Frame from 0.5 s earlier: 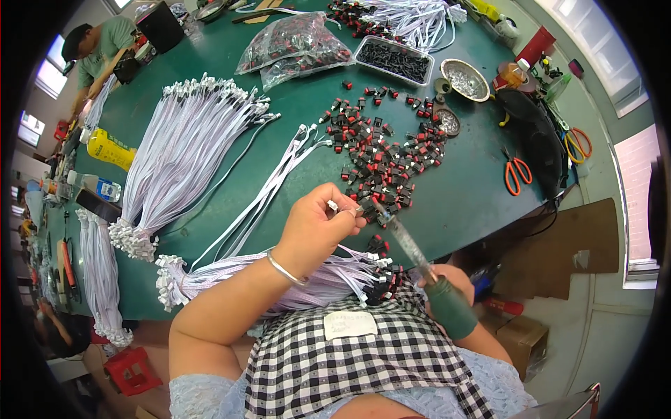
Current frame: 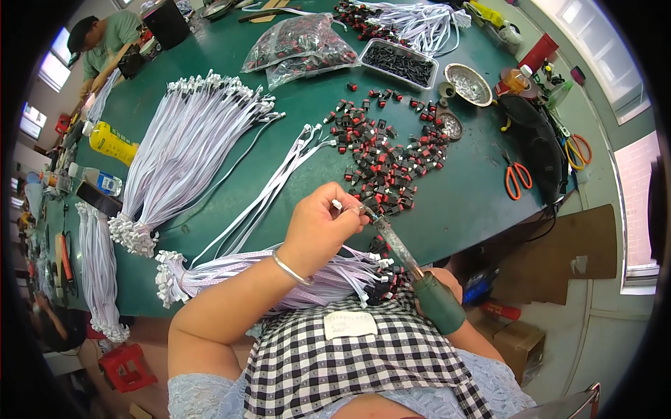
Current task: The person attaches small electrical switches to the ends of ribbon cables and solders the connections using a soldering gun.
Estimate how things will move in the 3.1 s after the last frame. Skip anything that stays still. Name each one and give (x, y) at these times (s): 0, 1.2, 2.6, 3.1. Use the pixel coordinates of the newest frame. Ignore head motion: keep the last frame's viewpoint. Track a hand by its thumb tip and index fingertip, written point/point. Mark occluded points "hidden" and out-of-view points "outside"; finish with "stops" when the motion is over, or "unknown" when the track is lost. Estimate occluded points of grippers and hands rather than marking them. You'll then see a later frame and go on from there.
green soldering gun: (430, 293) (418, 178) stops
white ribbon cable with connector: (338, 205) (342, 228) (350, 223) (346, 226)
small black and red switch: (362, 211) (369, 232) stops
left hand: (357, 209)/(354, 210) (359, 231)/(356, 230) (357, 236)/(358, 215) (356, 236)/(354, 226)
right hand: (409, 296)/(418, 274) (398, 224)/(397, 198) (381, 223)/(382, 215) (382, 224)/(380, 215)

